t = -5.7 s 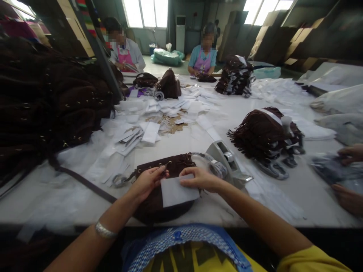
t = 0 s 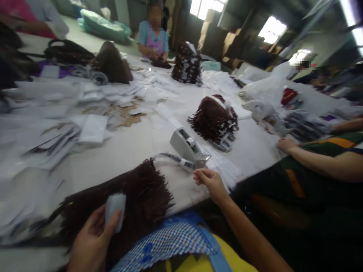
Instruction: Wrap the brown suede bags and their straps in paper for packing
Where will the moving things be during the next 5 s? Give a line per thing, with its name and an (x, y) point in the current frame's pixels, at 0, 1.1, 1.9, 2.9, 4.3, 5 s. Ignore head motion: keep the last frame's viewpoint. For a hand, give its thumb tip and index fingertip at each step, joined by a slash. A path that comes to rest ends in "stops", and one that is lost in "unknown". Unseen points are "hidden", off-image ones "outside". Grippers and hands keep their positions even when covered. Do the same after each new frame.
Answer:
brown fringed suede bag: (122, 208) (113, 213) (120, 212) (123, 210) (114, 214) (112, 214)
small white wrapping sheet: (115, 212) (112, 219) (117, 211) (117, 213) (115, 214) (114, 215)
left hand: (123, 208)/(115, 202) (114, 219)/(117, 206) (117, 210)/(117, 200) (122, 210)/(114, 202) (120, 223)/(115, 200) (120, 225)/(114, 198)
right hand: (196, 171)/(194, 174) (114, 211)/(128, 213) (142, 200)/(137, 202) (216, 154)/(215, 156) (118, 220)/(129, 220) (122, 217)/(134, 203)

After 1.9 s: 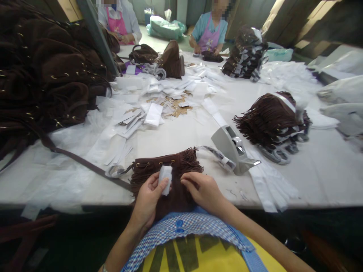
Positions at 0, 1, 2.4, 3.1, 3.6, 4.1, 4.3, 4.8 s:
small white wrapping sheet: (165, 180) (174, 182) (152, 188) (154, 187) (163, 179) (174, 168) (189, 164) (189, 164)
coiled paper-wrapped strap: (226, 162) (226, 162) (226, 162) (226, 162) (226, 162) (221, 152) (215, 128) (160, 149)
left hand: (167, 179)/(164, 172) (168, 181)/(161, 173) (168, 189)/(163, 172) (168, 190)/(162, 170) (165, 187)/(158, 170) (170, 156)/(170, 152) (174, 162)/(178, 159) (181, 166)/(186, 165)
right hand: (185, 179)/(181, 179) (269, 161)/(265, 163) (166, 187)/(172, 191) (169, 186)/(177, 179) (191, 171)/(189, 161) (222, 158)/(223, 153) (216, 139)/(217, 133) (166, 152)/(153, 147)

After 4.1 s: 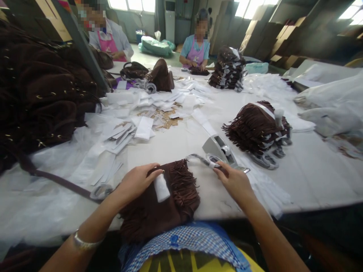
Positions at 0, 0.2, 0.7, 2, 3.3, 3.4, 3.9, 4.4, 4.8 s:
brown fringed suede bag: (161, 200) (162, 198) (163, 195) (165, 185) (169, 183) (173, 179) (168, 186) stops
small white wrapping sheet: (161, 187) (171, 175) stops
coiled paper-wrapped strap: (213, 162) (204, 139) (152, 164) hidden hidden hidden hidden hidden hidden
left hand: (161, 171)/(162, 166) (166, 177)/(170, 173) (172, 181)/(178, 179) (161, 165)/(163, 163) (164, 210)/(170, 196) (166, 206)/(172, 193) (174, 200)/(175, 194) (172, 218)/(181, 210) (174, 217)/(179, 210)
right hand: (215, 168)/(215, 163) (205, 151)/(206, 144) (158, 167)/(144, 162) (162, 161)/(171, 174) (201, 193)/(196, 192) (202, 190)/(199, 188) (210, 187)/(209, 185) (200, 197)/(197, 194) (198, 175)/(200, 174)

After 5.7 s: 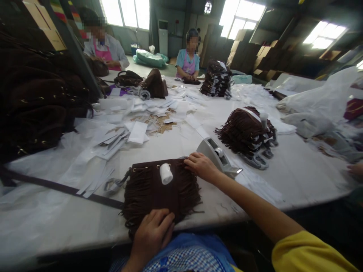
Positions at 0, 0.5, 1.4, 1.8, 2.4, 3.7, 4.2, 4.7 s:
left hand: (170, 220)/(174, 215) (169, 221)/(173, 215) (138, 220)/(146, 208) (113, 214)/(118, 217) (130, 198)/(139, 197) (107, 208)/(109, 212) (125, 198)/(133, 199) (129, 185)/(139, 183)
right hand: (186, 167)/(185, 164) (187, 174)/(185, 173) (165, 214)/(156, 196) (165, 215)/(157, 198) (165, 213)/(157, 197) stops

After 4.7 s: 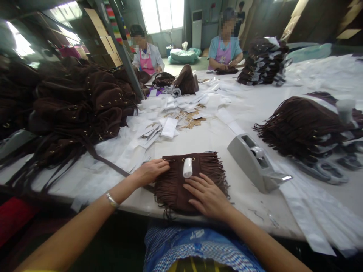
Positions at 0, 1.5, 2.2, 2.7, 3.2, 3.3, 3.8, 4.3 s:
brown fringed suede bag: (189, 183) (190, 185) (180, 182) (189, 183) (188, 182) (188, 180) (189, 181) (183, 181)
white rectangular padding sheet: (169, 128) (167, 127) (216, 210) (181, 227) (183, 213) (185, 215) (187, 213) hidden
left hand: (161, 171)/(169, 171) (194, 213)/(199, 207) (174, 205)/(191, 200) (165, 203)/(191, 198) (180, 217)/(191, 200) (181, 212)/(190, 198) (183, 210)/(191, 200) (180, 213)/(192, 207)
right hand: (191, 201)/(184, 186) (172, 127)/(165, 127) (227, 222)/(214, 197) (189, 232)/(182, 223) (197, 221)/(191, 214) (196, 218)/(194, 212) (196, 214)/(200, 218) (210, 217)/(200, 209)

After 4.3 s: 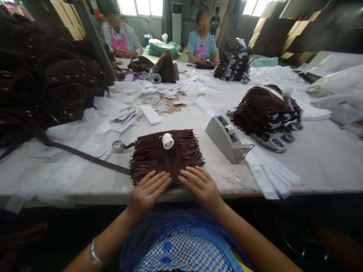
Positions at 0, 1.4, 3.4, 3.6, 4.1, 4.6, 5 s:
small white wrapping sheet: (168, 141) (166, 138) hidden (168, 150) (164, 147) (161, 143) (159, 139)
long white paper strip: hidden hidden (227, 132) (203, 145) (185, 145) (180, 148) (169, 154)
left hand: (159, 188)/(172, 180) (175, 174)/(179, 159) unknown
right hand: (190, 186)/(180, 180) (167, 149)/(164, 141) (228, 134)/(221, 124) (184, 157)/(179, 143) (170, 155)/(167, 143) (162, 159)/(164, 141) (162, 150)/(158, 139)

